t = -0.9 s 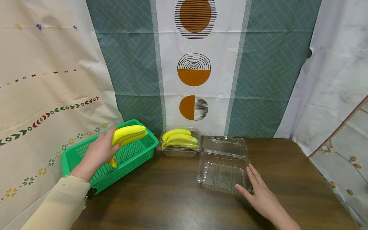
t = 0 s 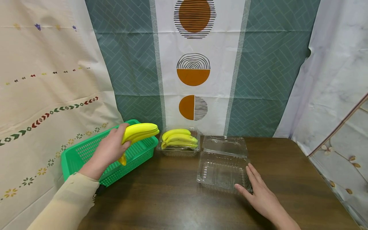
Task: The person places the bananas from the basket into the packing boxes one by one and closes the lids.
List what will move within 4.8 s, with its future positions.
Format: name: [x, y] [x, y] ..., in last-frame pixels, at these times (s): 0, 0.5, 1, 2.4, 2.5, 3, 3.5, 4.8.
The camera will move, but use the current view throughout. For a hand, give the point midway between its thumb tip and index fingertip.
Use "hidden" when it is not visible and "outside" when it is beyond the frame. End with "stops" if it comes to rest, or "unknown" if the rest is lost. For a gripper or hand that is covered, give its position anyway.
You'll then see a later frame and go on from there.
yellow bananas: [139, 132] [147, 132] [155, 133] [182, 136] [183, 136] [191, 138] [199, 139] [218, 147]
left hand: [128, 133] [137, 133] [146, 134] [171, 136] [173, 136] [181, 137] [189, 138] [208, 145]

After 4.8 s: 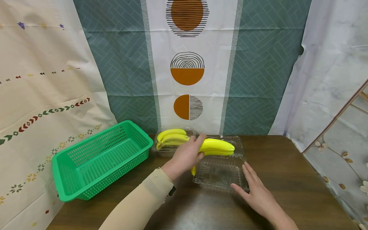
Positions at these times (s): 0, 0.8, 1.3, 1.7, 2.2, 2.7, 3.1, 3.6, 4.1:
yellow bananas: [214, 147] [222, 152] [222, 155] [222, 159] [223, 162] [225, 163] [227, 165] stops
left hand: [204, 145] [212, 150] [212, 153] [212, 157] [213, 159] [215, 160] [218, 161] [221, 161] [219, 157]

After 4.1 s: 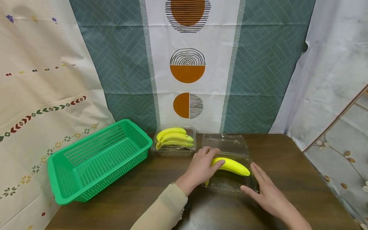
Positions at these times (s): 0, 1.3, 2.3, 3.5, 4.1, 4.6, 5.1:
left hand: [220, 157] [212, 148] [211, 147] [211, 147] stops
right hand: [244, 174] [250, 152] [247, 152] [247, 152] [248, 150] [251, 147] [251, 146]

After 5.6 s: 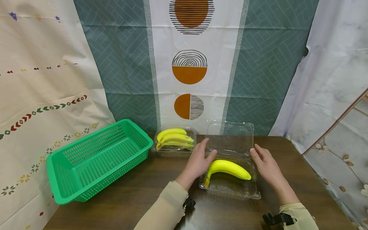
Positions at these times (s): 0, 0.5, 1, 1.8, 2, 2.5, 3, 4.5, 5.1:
right hand: [252, 148] [253, 147] [253, 147] [253, 147] [253, 146] [253, 146] [255, 147] [257, 154] [259, 158]

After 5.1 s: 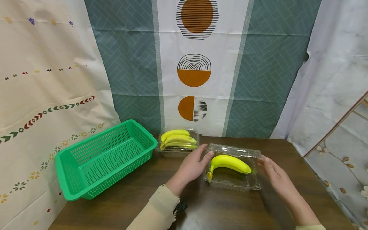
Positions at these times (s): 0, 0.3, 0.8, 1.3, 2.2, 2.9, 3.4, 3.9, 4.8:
left hand: [208, 148] [208, 151] [208, 156] [208, 161] [208, 168] [207, 169] [206, 168] [206, 169] [202, 178]
right hand: [261, 158] [262, 160] [261, 163] [259, 167] [255, 172] [254, 175] [256, 175] [255, 175] [255, 186]

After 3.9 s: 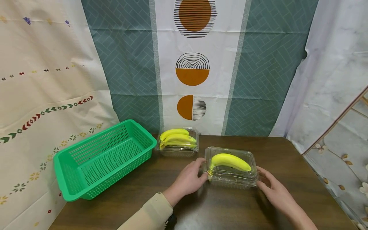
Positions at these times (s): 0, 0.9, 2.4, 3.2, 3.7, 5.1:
left hand: [205, 168] [201, 177] [200, 178] [201, 178] [201, 178] [210, 167]
right hand: [254, 173] [254, 184] [258, 185] [259, 186] [258, 185] [250, 177]

